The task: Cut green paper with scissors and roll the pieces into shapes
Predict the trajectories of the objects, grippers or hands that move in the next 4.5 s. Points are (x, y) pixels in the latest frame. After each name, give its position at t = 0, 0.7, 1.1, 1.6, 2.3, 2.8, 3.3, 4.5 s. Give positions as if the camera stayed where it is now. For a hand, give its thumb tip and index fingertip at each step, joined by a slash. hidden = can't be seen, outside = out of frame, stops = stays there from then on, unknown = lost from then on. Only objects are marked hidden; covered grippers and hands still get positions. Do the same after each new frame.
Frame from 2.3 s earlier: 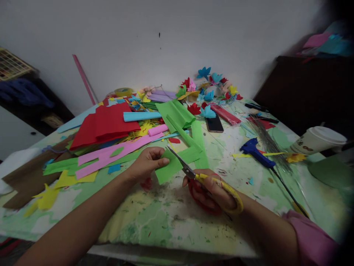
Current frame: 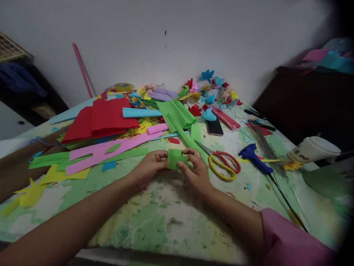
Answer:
small green paper piece: (176, 159) (178, 161) (177, 161) (175, 160) (177, 157) (176, 158) (179, 154) (176, 167)
left hand: (177, 166)/(179, 159) (180, 162)/(180, 161) (183, 165)/(180, 163) (179, 164)/(177, 163) (181, 165)/(179, 163) (182, 167)/(179, 163) (180, 161)/(174, 170) (179, 161)/(172, 171)
right hand: (180, 162)/(182, 166) (178, 161)/(185, 168) (180, 159)/(185, 167) (178, 160)/(184, 169) (179, 160)/(184, 169) (176, 164)/(177, 169) (179, 159)/(183, 171) (178, 161)/(183, 174)

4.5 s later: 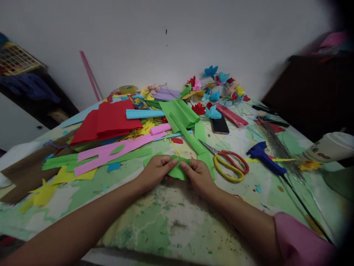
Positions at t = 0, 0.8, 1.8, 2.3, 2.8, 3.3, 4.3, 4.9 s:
scissors with red and yellow handles: (223, 160) (223, 160) (223, 160) (221, 158) (225, 147) (198, 197) (199, 193) (198, 192)
small green paper piece: (179, 168) (180, 157) (179, 158) (171, 156) (164, 152) (164, 149) (164, 151) (162, 146)
left hand: (181, 161)/(175, 172) (182, 162)/(176, 171) (179, 169)/(181, 162) (170, 149)/(167, 153) (163, 145)/(163, 146) (161, 145)/(163, 142) (166, 146)/(166, 140) (172, 154)/(170, 146)
right hand: (180, 162)/(186, 175) (178, 167)/(179, 178) (182, 164)/(183, 174) (221, 159)/(226, 158) (227, 157)/(233, 142) (203, 179)/(178, 202) (203, 172)/(180, 195) (207, 176)/(181, 195)

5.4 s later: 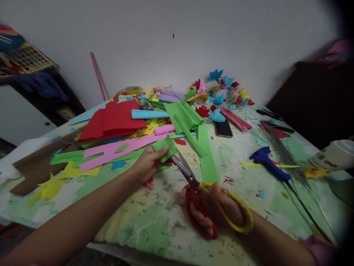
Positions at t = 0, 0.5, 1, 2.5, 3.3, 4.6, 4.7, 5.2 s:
scissors with red and yellow handles: (202, 194) (205, 191) (205, 194) (205, 197) (210, 196) (208, 196) stops
small green paper piece: (165, 147) (168, 148) (170, 151) (168, 147) (170, 157) (165, 161) (165, 161) (166, 165)
left hand: (171, 148)/(172, 152) (173, 150)/(166, 160) (173, 152)/(171, 154) (168, 146)/(168, 148) (171, 161)/(166, 162) (166, 148)/(168, 156) (167, 146)/(168, 151) (170, 150)/(166, 156)
right hand: (214, 183)/(184, 197) (216, 178)/(187, 193) (218, 185)/(187, 196) (224, 193)/(185, 199) (228, 196)/(186, 194) (211, 197)/(192, 197) (209, 197)/(192, 197) (214, 193)/(191, 196)

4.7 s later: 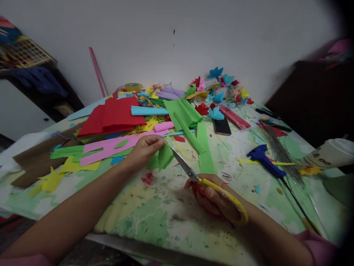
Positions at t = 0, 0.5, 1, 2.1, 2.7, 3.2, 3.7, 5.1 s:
left hand: (165, 142)/(167, 147) (169, 146)/(164, 152) (173, 154)/(173, 141) (175, 155)/(174, 131) (173, 150)/(171, 127) (171, 148)/(168, 127) (171, 147)/(166, 126) (170, 146)/(164, 124)
right hand: (205, 189)/(189, 191) (210, 186)/(188, 190) (210, 186)/(188, 190) (213, 188)/(189, 192) (207, 187)/(190, 190) (210, 186)/(189, 189) (208, 188)/(190, 191) (206, 188)/(190, 190)

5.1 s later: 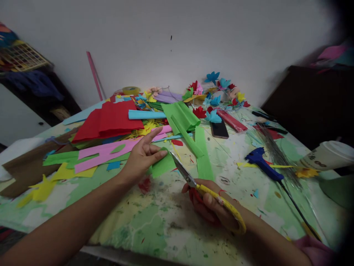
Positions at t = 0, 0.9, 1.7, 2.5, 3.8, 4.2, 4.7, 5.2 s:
scissors with red and yellow handles: (201, 192) (202, 193) (199, 193) (204, 193) (208, 195) (210, 188) (222, 161) (230, 158)
small green paper piece: (163, 163) (164, 164) (160, 164) (162, 162) (172, 170) (171, 167) (157, 163) (156, 163)
left hand: (167, 151)/(161, 128) (169, 154)/(160, 128) (166, 148)/(159, 127) (166, 149)/(161, 127) (175, 168)/(169, 132) (174, 163)/(167, 132) (160, 161)/(164, 150) (157, 162)/(159, 153)
right hand: (204, 195)/(188, 197) (206, 195)/(186, 195) (202, 196)/(187, 198) (210, 194)/(185, 196) (214, 197)/(186, 193) (209, 191)/(189, 189) (214, 163)/(221, 154) (226, 161)/(228, 150)

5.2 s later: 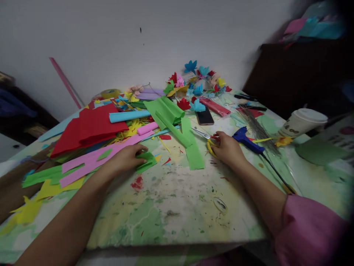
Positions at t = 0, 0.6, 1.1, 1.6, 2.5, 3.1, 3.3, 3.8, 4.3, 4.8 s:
small green paper piece: (147, 160) (148, 148) (148, 148) (147, 149) (143, 150) stops
long green paper strip: (191, 145) (191, 145) (191, 145) (185, 145) (151, 154) (166, 150) (166, 148) (167, 148) (168, 147) (173, 148)
left hand: (147, 159)/(149, 151) (150, 147)/(148, 140) (147, 145)/(145, 132) (153, 150)/(155, 140) (170, 165)/(176, 156) (177, 168)/(181, 167) (176, 169)/(182, 168) (176, 166)/(183, 167) (177, 167)/(183, 169) (173, 160)/(183, 171)
right hand: (214, 145)/(215, 135) (193, 144)/(193, 139) (179, 128)/(180, 125) (190, 159)/(192, 149) (171, 179)/(166, 180) (173, 163)/(179, 169) (174, 161)/(176, 166) (176, 160)/(178, 164) (174, 160)/(176, 164) (176, 159)/(180, 164)

